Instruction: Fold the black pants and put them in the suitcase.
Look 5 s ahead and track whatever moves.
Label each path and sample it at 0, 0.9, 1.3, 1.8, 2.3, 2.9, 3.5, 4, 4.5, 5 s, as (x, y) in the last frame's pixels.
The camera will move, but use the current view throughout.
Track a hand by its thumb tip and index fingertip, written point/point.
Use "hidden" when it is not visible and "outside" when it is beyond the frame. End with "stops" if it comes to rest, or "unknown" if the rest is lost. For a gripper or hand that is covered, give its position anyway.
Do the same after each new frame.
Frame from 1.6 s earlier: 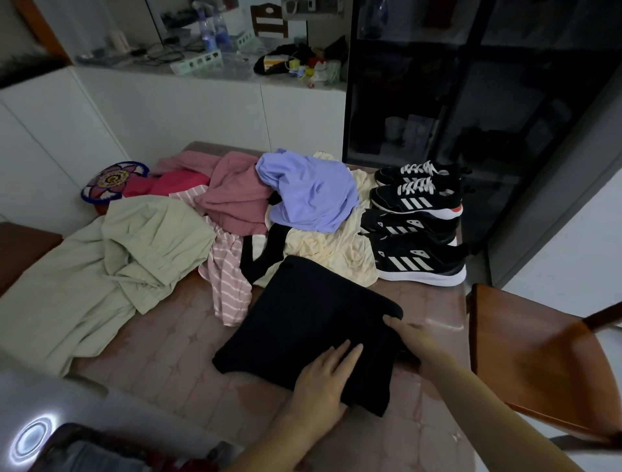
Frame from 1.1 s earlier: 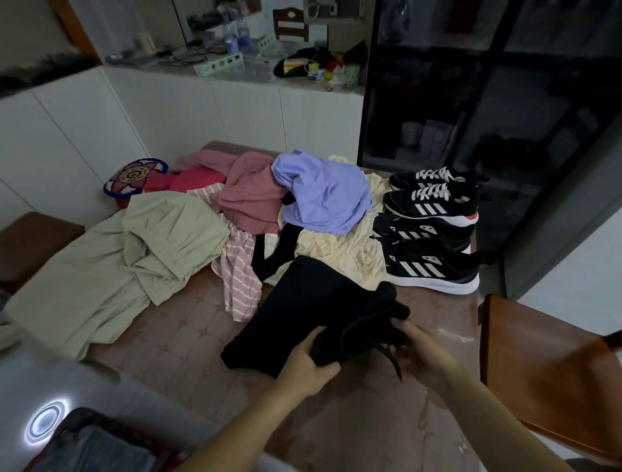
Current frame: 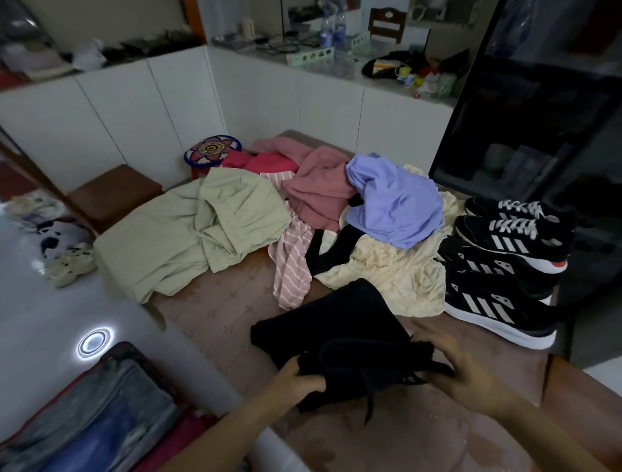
black pants: (345, 346) (330, 335) (331, 336) (319, 344) outside outside outside outside outside outside
left hand: (330, 387)/(330, 373) (300, 316)/(304, 312) (301, 323)/(253, 321) (292, 338)/(254, 333) outside outside outside outside outside outside
right hand: (412, 373)/(407, 342) (355, 293)/(356, 288) (356, 295)/(373, 297) (341, 312)/(354, 309) (139, 452)/(174, 416) outside outside outside outside outside

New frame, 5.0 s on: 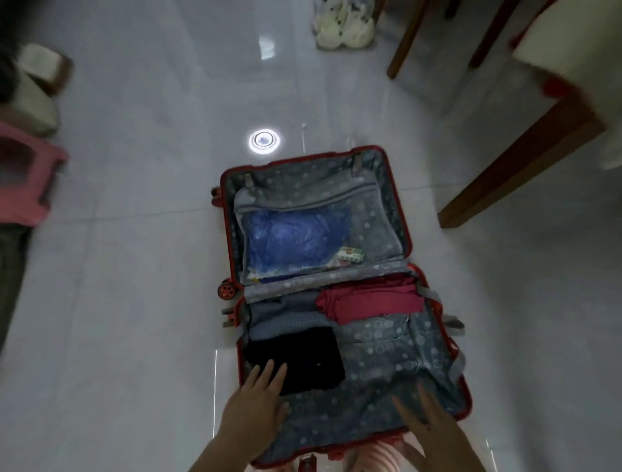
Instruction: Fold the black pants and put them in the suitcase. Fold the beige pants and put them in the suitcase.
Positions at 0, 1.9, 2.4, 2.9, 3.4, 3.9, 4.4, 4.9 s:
beige pants: (583, 49) outside hidden hidden hidden hidden hidden hidden
left hand: (292, 395)/(285, 357) outside unknown

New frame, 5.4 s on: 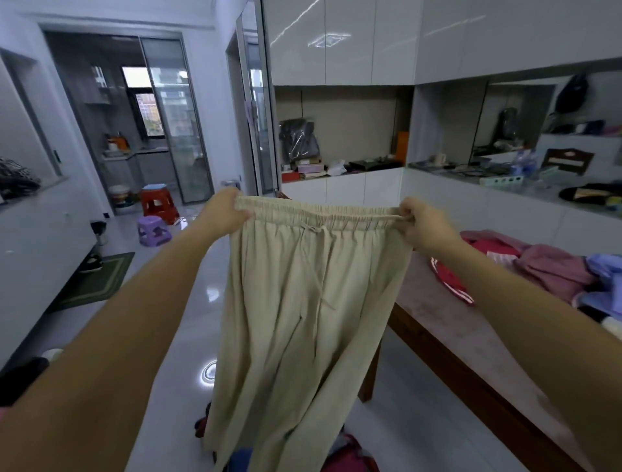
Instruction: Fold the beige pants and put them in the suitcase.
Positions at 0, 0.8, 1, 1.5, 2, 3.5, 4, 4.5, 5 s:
beige pants: (301, 321) (405, 331) (419, 347) (429, 333) (431, 341) outside outside outside outside
left hand: (251, 210)/(244, 203) (386, 208)/(378, 199) (447, 231)/(433, 216) (433, 223)/(444, 204) (423, 305)/(425, 285) (562, 250)/(564, 251) outside (594, 390)/(570, 373) outside
right hand: (397, 220)/(401, 218) (450, 213)/(458, 220) (426, 201)/(432, 213) (439, 245)/(441, 190) (465, 209)/(466, 185) outside outside outside outside

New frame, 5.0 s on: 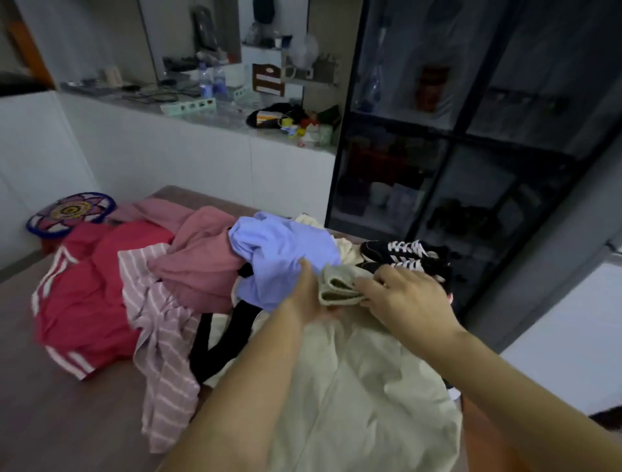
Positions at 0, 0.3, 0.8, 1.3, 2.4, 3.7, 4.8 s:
beige pants: (360, 394) (342, 401) (344, 406) (355, 338) (346, 390) (317, 460) (330, 455)
left hand: (312, 257)/(337, 274) (337, 278)/(330, 272) (334, 342)/(329, 304) (334, 306)/(334, 276) (301, 306)/(310, 303) (303, 407)/(307, 356) outside
right hand: (373, 297)/(366, 283) (343, 406)/(335, 370) (400, 336)/(413, 311) (391, 328)/(405, 305) (419, 361)/(418, 351) (379, 401)/(391, 351) (395, 338)/(414, 331)

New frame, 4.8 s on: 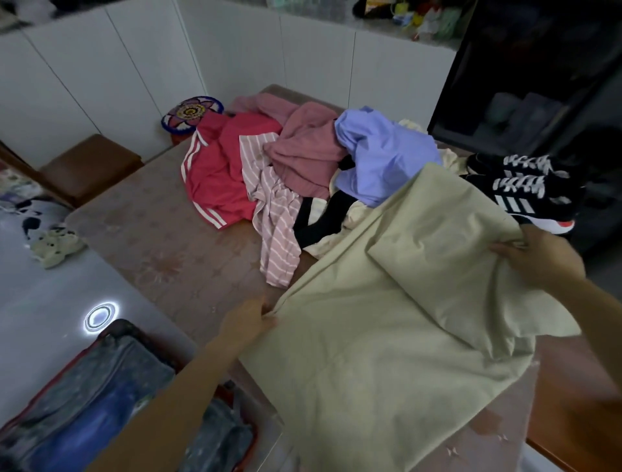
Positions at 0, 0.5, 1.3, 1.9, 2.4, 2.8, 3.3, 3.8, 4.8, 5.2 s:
beige pants: (403, 321) (409, 327) (381, 344) (369, 355) (369, 366) (361, 368) (346, 360) (358, 362) (352, 322) (354, 337)
left hand: (277, 317)/(271, 315) (330, 264)/(320, 261) (302, 311)/(287, 282) (312, 354)/(260, 341) (327, 362)/(269, 350) (322, 317)/(298, 268) (397, 438)/(384, 425) outside/(357, 417) (328, 320)/(323, 302) (367, 355)/(343, 315)
right hand: (491, 243)/(515, 241) (453, 264)/(476, 254) (385, 437)/(392, 402) (398, 328)/(421, 299) (399, 352)/(423, 344) (411, 387)/(422, 384) (455, 379)/(383, 336) (449, 369)/(431, 371) (383, 270)/(399, 276) (364, 327)/(340, 295)

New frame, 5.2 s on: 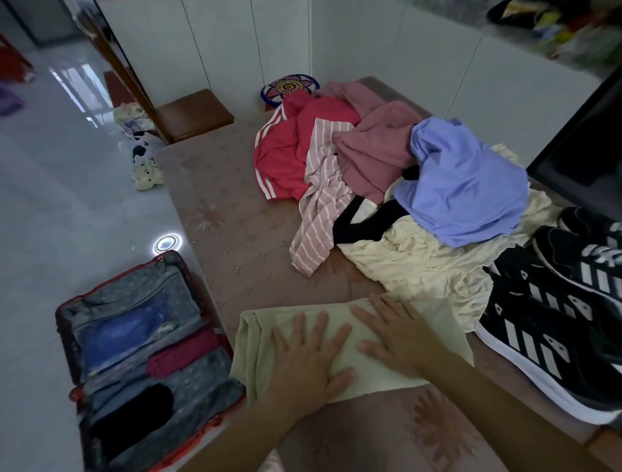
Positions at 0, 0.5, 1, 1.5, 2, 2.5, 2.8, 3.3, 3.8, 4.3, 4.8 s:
beige pants: (350, 348) (345, 358) (333, 395) (141, 410) (86, 407) (119, 381) (125, 383) (129, 382) (134, 382) (135, 381) (90, 373)
left hand: (355, 371)/(348, 322) (318, 330)/(294, 303) (309, 358)/(290, 358) (150, 373)/(141, 388) (85, 397)/(70, 415) (107, 376)/(110, 377) (112, 377)/(112, 378) (132, 395)/(125, 387) (128, 387)/(120, 379) (132, 390)/(125, 387) unknown
right hand: (362, 342)/(353, 302) (348, 351)/(369, 314) (341, 369)/(356, 349) (174, 385)/(199, 372) (106, 391)/(123, 383) (118, 366)/(126, 363) (130, 370)/(138, 368) (145, 373)/(144, 368) (154, 377)/(155, 366) (154, 390)/(157, 372) (126, 363)/(127, 338)

